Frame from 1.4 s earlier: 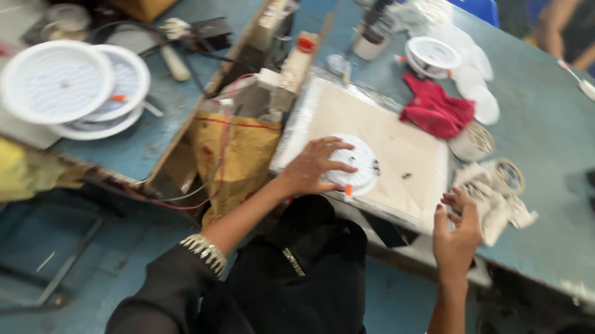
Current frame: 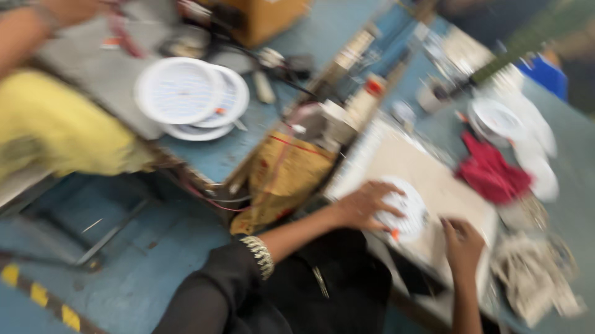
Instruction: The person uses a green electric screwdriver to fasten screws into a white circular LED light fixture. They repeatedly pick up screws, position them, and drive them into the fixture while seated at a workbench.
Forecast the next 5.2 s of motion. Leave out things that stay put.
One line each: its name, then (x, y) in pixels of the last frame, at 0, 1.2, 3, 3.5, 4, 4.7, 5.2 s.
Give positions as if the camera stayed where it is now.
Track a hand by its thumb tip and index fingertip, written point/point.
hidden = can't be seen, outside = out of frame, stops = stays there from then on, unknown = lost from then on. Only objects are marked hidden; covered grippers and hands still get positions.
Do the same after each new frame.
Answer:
green electric screwdriver: (521, 48) (521, 48) (521, 48) (516, 119) (551, 160) (537, 156) (541, 156)
left hand: (386, 232)/(403, 218) (389, 226)/(403, 215) (401, 208)/(403, 203) (400, 206)/(403, 201) (399, 205)/(402, 200) (399, 205)/(401, 200) (396, 206)/(397, 199)
right hand: (445, 222)/(446, 219) (415, 209)/(413, 204) (467, 146)/(482, 132) (567, 92)/(545, 85) (567, 173)/(511, 156) (549, 169)/(500, 153) (561, 171)/(508, 151)

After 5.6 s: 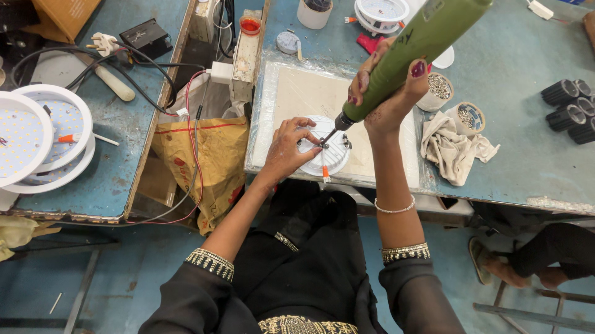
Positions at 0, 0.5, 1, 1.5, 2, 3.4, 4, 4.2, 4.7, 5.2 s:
green electric screwdriver: (411, 53) (418, 53) (431, 48) (431, 55) (424, 53) (436, 61) (417, 56) (411, 59) (423, 57) (436, 53)
left hand: (319, 152)/(317, 146) (313, 125)/(321, 114) (310, 122)/(322, 116) (310, 124)/(322, 117) stops
right hand: (424, 64)/(381, 60) (366, 67)/(378, 61) (379, 62)/(389, 53) (382, 68)/(392, 59) (371, 73)/(386, 63) (374, 83)/(385, 76) (423, 83)/(381, 69) (420, 82)/(376, 70) (435, 78)/(384, 76) (442, 81)/(392, 73)

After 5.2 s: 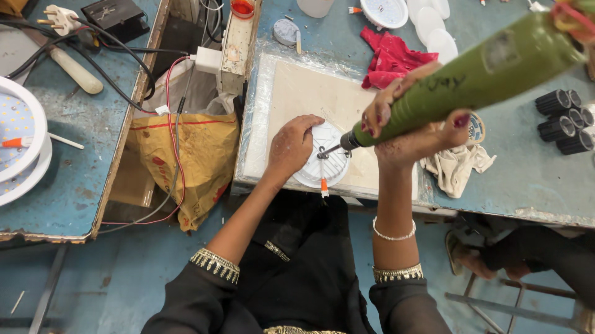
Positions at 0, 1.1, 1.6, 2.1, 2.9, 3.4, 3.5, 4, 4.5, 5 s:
green electric screwdriver: (470, 83) (461, 86) (441, 83) (453, 91) (437, 83) (408, 65) (413, 63) (456, 45) (457, 81) outside
white round LED fixture: (320, 155) (321, 153) (322, 152) (322, 152) (323, 152) (320, 146) (319, 142) (320, 142) (347, 161) (350, 167)
left hand: (308, 130)/(320, 122) (310, 129)/(321, 119) (310, 128)/(322, 120) (311, 128)/(323, 120) (311, 128)/(322, 121) (306, 124)/(319, 114) (307, 121)/(318, 112) (312, 171)/(324, 153) (346, 155)/(351, 151) (362, 154)/(363, 142)
right hand: (472, 116)/(409, 93) (422, 94)/(407, 84) (481, 111)/(418, 83) (493, 115)/(416, 94) (440, 93)/(413, 82) (403, 94)/(410, 84) (403, 87)/(407, 74) (407, 49)/(411, 35) (496, 33)/(485, 17) (367, 186)/(365, 157)

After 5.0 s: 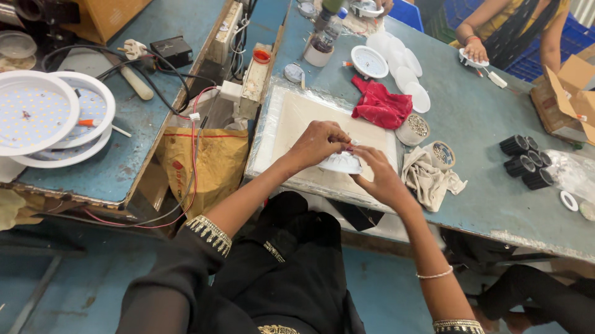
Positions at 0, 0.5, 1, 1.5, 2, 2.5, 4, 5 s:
green electric screwdriver: (329, 9) (329, 9) (329, 9) (329, 9) (329, 9) (329, 9) (329, 9) (367, 27)
white round LED fixture: (339, 161) (353, 127) (384, 58) (364, 55) stops
white round LED fixture: (28, 113) (28, 113) (28, 113) (28, 113) (28, 113) outside (305, 157) (304, 160)
left hand: (349, 147)/(349, 139) (290, 129)/(291, 129) (295, 134)/(293, 133) (296, 134)/(294, 132) (131, 146)/(77, 149) (30, 151)/outside (294, 137)/(282, 133) (294, 140)/(303, 131)
right hand: (355, 177)/(352, 152) (373, 122)/(374, 124) (388, 59)/(386, 61) (370, 84)/(364, 83) (352, 173)/(347, 170) (348, 177)/(342, 172) (327, 168)/(324, 183) (385, 10)/(379, 13)

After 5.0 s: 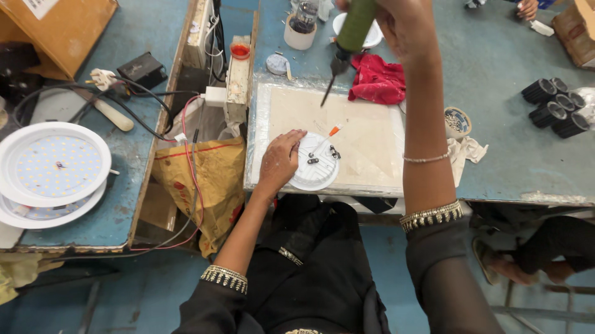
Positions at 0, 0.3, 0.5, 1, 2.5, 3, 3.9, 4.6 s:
green electric screwdriver: (355, 28) (387, 56) (386, 61) (387, 64) (377, 62) (376, 66) (377, 57) (374, 55)
left hand: (297, 144)/(304, 132) (296, 143)/(303, 133) (297, 143)/(304, 133) (298, 144)/(306, 134) (298, 142)/(306, 133) (298, 142)/(305, 132) (311, 164)/(308, 150) (312, 161)/(306, 157)
right hand: outside (405, 50)/(361, 49) (400, 78)/(354, 81) (408, 78)/(357, 86) (400, 78)/(349, 81) (399, 84)/(349, 84) (399, 78)/(351, 78) (397, 65)/(348, 72)

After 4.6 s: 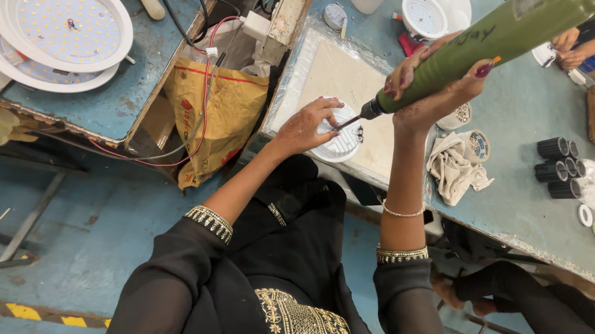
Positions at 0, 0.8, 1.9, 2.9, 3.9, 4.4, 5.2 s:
green electric screwdriver: (474, 48) (456, 52) (446, 34) hidden (454, 11) stops
small black cable clamp: (336, 131) (336, 131) (336, 131) (341, 128) (346, 131) (351, 137) (349, 150)
left hand: (335, 134)/(331, 128) (337, 130)/(340, 122) (326, 109)/(329, 101) (340, 126)/(335, 120) (341, 131)/(337, 129) (345, 140)/(340, 134) (343, 151)/(340, 146)
right hand: (496, 70)/(435, 54) (499, 63)/(438, 43) (512, 15)/(482, 11) (347, 112)/(350, 107) (356, 135)/(353, 131) (357, 142)/(356, 138) (352, 154)/(352, 148)

